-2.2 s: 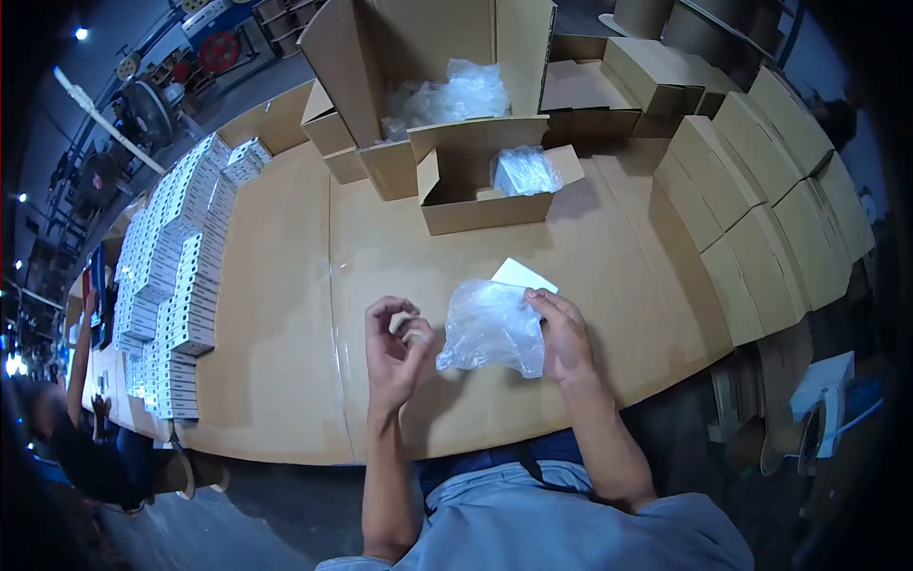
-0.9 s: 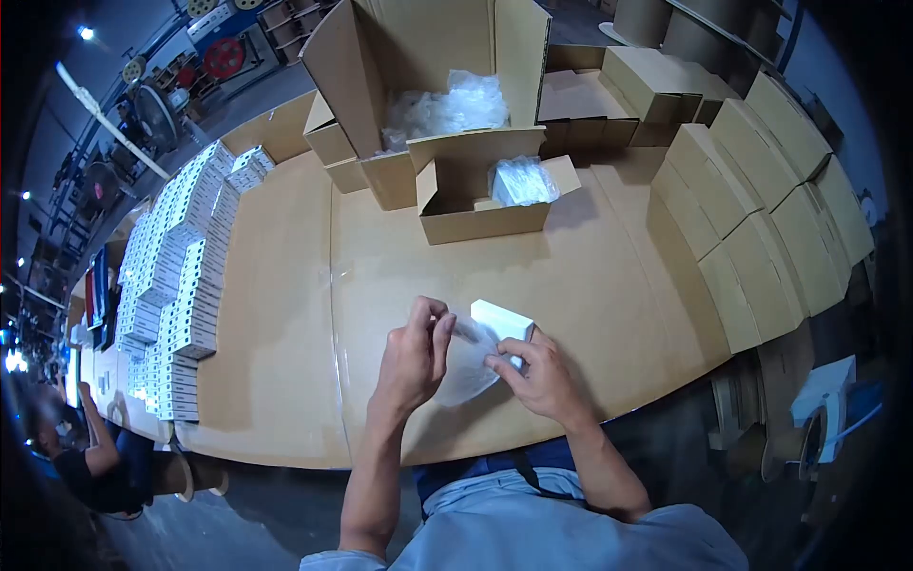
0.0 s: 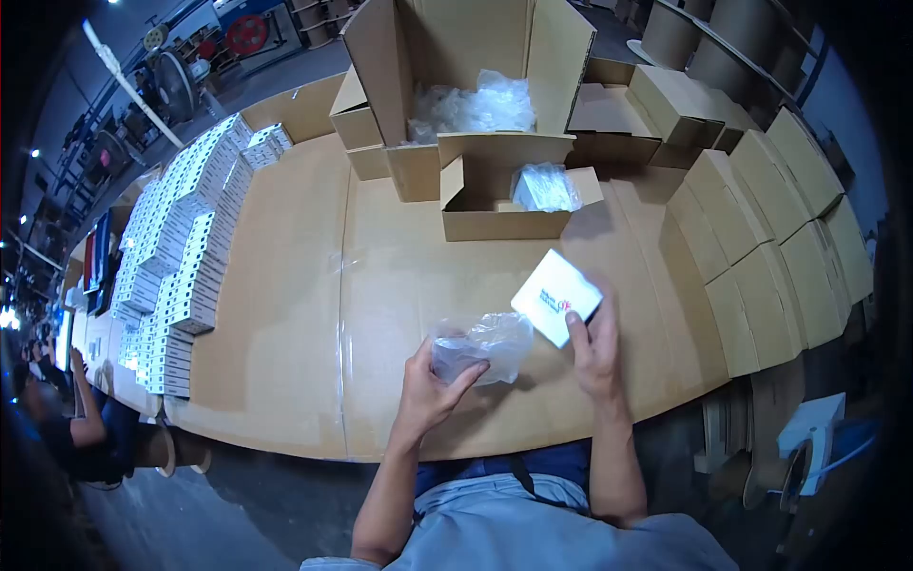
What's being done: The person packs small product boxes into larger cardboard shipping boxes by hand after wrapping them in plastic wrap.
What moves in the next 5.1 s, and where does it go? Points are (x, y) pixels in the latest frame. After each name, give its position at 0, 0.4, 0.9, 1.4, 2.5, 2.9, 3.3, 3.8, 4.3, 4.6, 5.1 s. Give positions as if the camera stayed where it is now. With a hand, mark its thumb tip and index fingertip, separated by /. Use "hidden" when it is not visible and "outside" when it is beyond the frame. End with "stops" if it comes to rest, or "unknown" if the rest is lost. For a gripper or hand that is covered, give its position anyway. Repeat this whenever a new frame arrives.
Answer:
small white product box: (556, 297) (511, 276) (510, 309) (486, 319) (482, 334) (482, 341) (480, 352) (475, 351) (481, 350) (482, 326) (536, 169)
clear plastic bag: (481, 348) (488, 361) (485, 365) (480, 361) (479, 336) (481, 338) (478, 349) (475, 347) (478, 353) (478, 325) (536, 163)
left hand: (483, 365)/(465, 340) (489, 373)/(474, 347) (486, 372)/(474, 350) (473, 359)/(469, 342) (441, 333)/(452, 308) (452, 337)/(461, 312) (450, 331)/(463, 338) (423, 326)/(448, 329) (468, 356)/(469, 339) (448, 342)/(446, 317) (249, 349)/(242, 335)
right hand: (569, 311)/(582, 278) (536, 289)/(564, 274) (532, 300)/(544, 280) (504, 294)/(511, 286) (533, 323)/(530, 316) (502, 344)/(503, 317) (506, 342)/(503, 337) (499, 360)/(492, 333) (503, 352)/(506, 331) (517, 334)/(517, 317) (553, 195)/(562, 192)

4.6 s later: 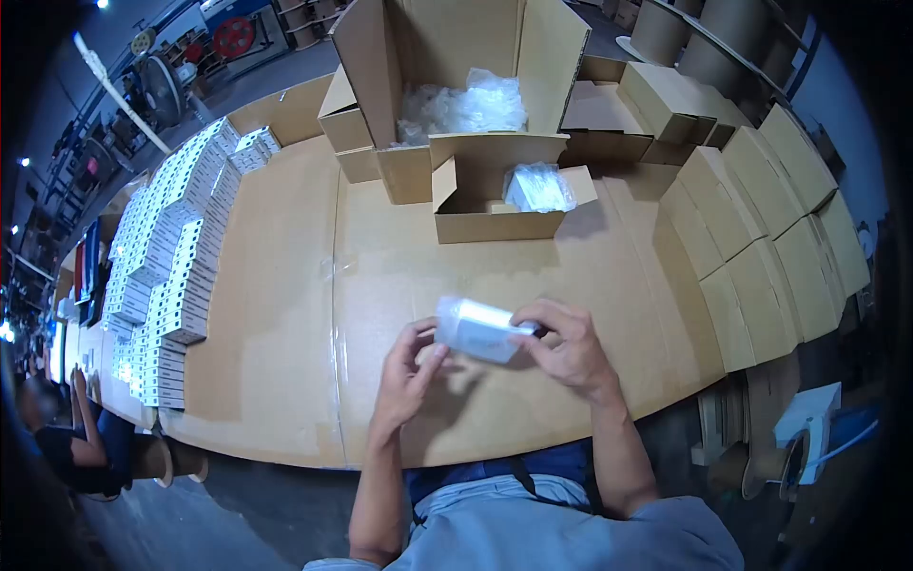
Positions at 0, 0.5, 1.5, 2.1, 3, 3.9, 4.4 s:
small white product box: (479, 331) (532, 170) (514, 192) (508, 187) stops
clear plastic bag: (475, 330) (532, 165) (514, 192) (508, 187) stops
small white product box: hidden hidden (180, 333) (399, 275) (578, 247) (523, 294) (528, 327)
clear plastic bag: hidden hidden hidden hidden (446, 83) (468, 306) (473, 339)
left hand: (445, 348)/(442, 322) (242, 360)/(235, 346) (181, 345)/(169, 332) (390, 320)/(383, 301) (447, 95)/(437, 86) (422, 272)/(414, 260) (447, 340)/(438, 327)
right hand: (516, 338)/(515, 322) (548, 196)/(558, 193) (533, 198)/(545, 188) (414, 296)/(404, 274) (577, 274)/(571, 261) (514, 311)/(507, 311) (508, 359)/(509, 345)

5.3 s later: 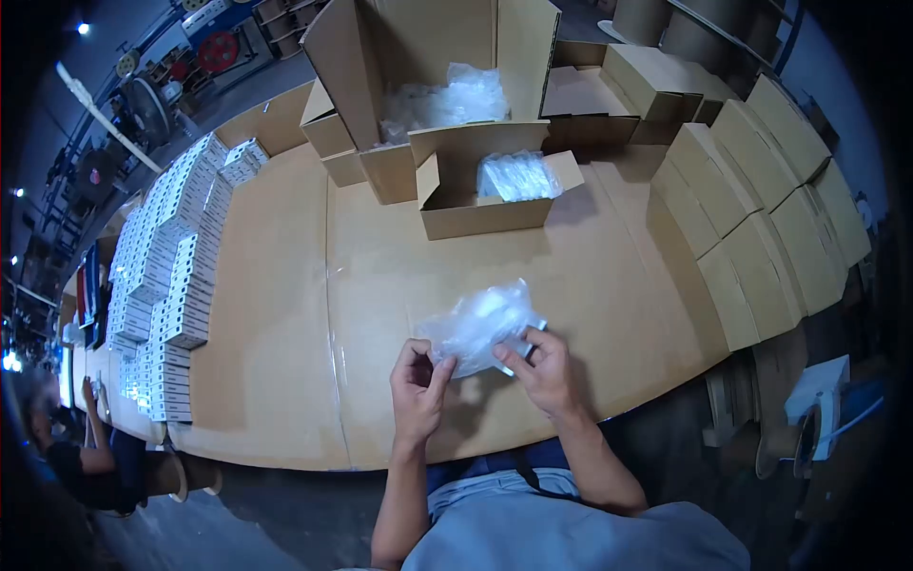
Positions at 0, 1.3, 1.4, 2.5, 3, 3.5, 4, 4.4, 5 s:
small white product box: (514, 325) (518, 350) (524, 348) (472, 283) (458, 313) (467, 340) (461, 347) (450, 351) (421, 344)
clear plastic bag: (478, 328) (464, 351) (467, 340) (457, 383) (446, 390) (454, 400) (455, 406) (445, 400) (419, 387)
left hand: (447, 357)/(441, 355) (448, 314)/(443, 307) (383, 259)/(396, 264) (438, 372)/(424, 365) (423, 359)/(421, 355) (425, 354)/(419, 349) (423, 356)/(417, 353) (410, 344)/(407, 342) (399, 344)/(406, 333)
right hand: (498, 349)/(495, 339) (511, 380)/(514, 367) (513, 373)/(516, 364) (503, 302)/(494, 298) (474, 350)/(478, 320) (484, 361)/(478, 337) (489, 362)/(477, 298) (486, 341)/(482, 313) (465, 372)/(460, 362)

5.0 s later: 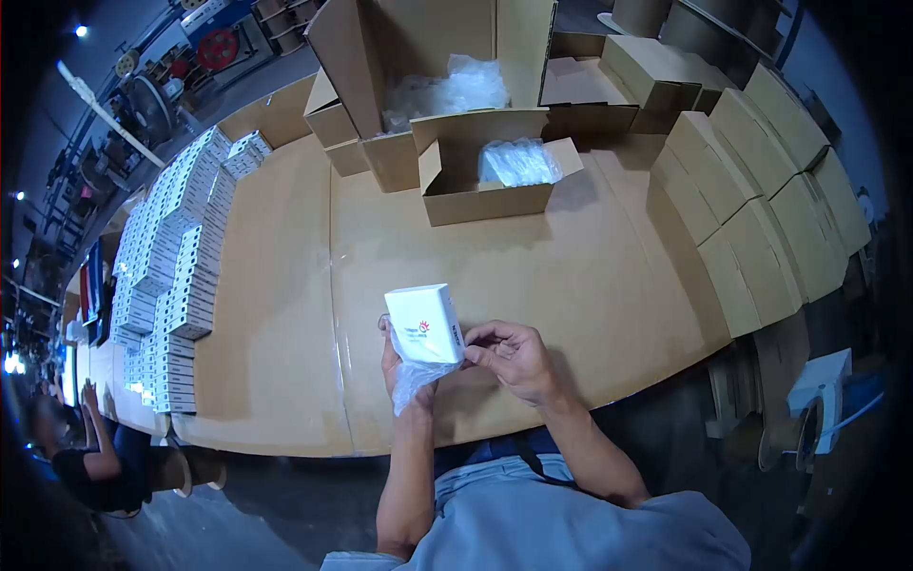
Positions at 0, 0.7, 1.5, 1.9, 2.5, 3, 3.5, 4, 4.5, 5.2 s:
small white product box: (424, 325) (448, 345) (464, 330) (462, 343) (462, 347) (468, 343) (504, 170) (480, 154) (490, 166) (492, 171)
clear plastic bag: (422, 368) (448, 341) (464, 327) (462, 342) (463, 339) (467, 344) (504, 169) (480, 153) (490, 166) (492, 171)
left hand: (402, 326)/(409, 316) (404, 349)/(382, 352) (444, 340)/(434, 310) (441, 333)/(452, 334) (420, 327)/(445, 326) (453, 348)/(456, 335) (340, 342)/(337, 325) (261, 352)/(262, 344) (201, 330)/(192, 322) (181, 336)/(176, 323)
right hand: (468, 352)/(463, 342) (496, 325)/(491, 322) (485, 334)/(484, 309) (492, 331)/(479, 336) (490, 348)/(474, 331) (496, 345)/(485, 324) (516, 206)/(529, 207) (496, 181)/(498, 178) (496, 176)/(501, 165) (493, 177)/(514, 177)

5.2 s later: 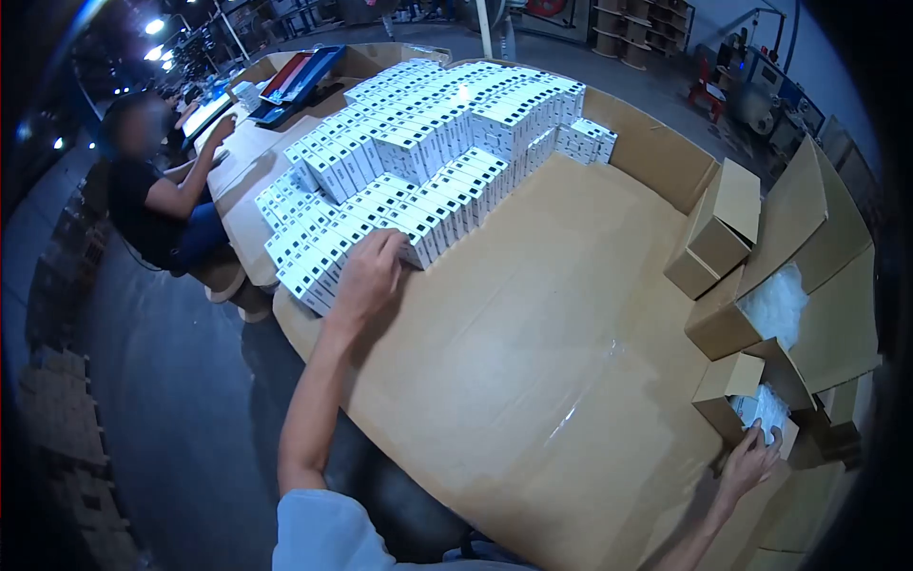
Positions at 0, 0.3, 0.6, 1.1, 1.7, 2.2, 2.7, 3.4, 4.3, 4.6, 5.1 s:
small white product box: (405, 250) (406, 262) (503, 324) (729, 469) (765, 489) (865, 336) (846, 302) (840, 333) (706, 530) (682, 532) (697, 537)
clear plastic bag: hidden hidden hidden hidden (778, 327) (801, 312) (826, 292) (835, 312) (671, 539) (647, 540) (651, 542)
left hand: (392, 256)/(401, 240) (388, 276)/(395, 259) (479, 354)/(487, 348) (750, 437)/(763, 417) (776, 340)/(773, 330) (810, 282)/(799, 275) (805, 272)/(792, 270) (830, 310)/(827, 306) (664, 545)/(662, 513) (660, 523)/(648, 524) (650, 555)/(657, 523)
right hand: (757, 423)/(759, 428) (748, 431)/(762, 422) (703, 456)/(729, 417) (722, 484)/(721, 475) (749, 509)/(756, 496) (838, 360)/(852, 344) (837, 300)/(830, 302) (833, 322)/(822, 330) (685, 546)/(680, 541) (652, 553)/(648, 550) (678, 556)/(680, 543)

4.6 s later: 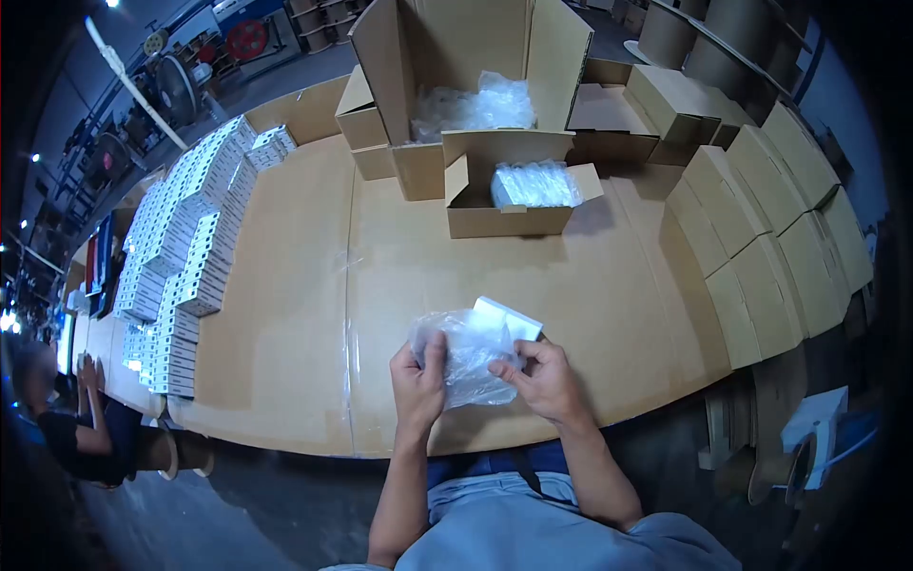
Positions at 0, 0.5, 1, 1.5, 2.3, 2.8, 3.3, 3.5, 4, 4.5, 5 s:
small white product box: (506, 325) (522, 317) (535, 291) (486, 305) (476, 303) (452, 314) (463, 323) (468, 338) (470, 340) (461, 337) (470, 346)
clear plastic bag: (465, 357) (468, 355) (477, 360) (470, 362) (474, 357) (467, 362) (469, 349) (468, 338) (468, 340) (456, 335) (472, 339)
left hand: (440, 333)/(448, 343) (482, 365)/(460, 337) (489, 366)/(465, 336) (488, 366)/(462, 338) (486, 359)/(457, 329) (430, 334)/(441, 324) (417, 337)/(432, 323) (421, 333)/(435, 311) (457, 341)/(460, 324) (421, 325)/(436, 323) (422, 326)/(450, 322)
right hand: (487, 364)/(495, 365) (518, 347)/(515, 336) (559, 322)/(546, 318) (495, 348)/(503, 322) (505, 319)/(487, 307) (497, 332)/(506, 283) (510, 325)/(507, 314) (511, 326)/(511, 313) (491, 340)/(490, 327) (526, 325)/(525, 319) (493, 352)/(485, 328)

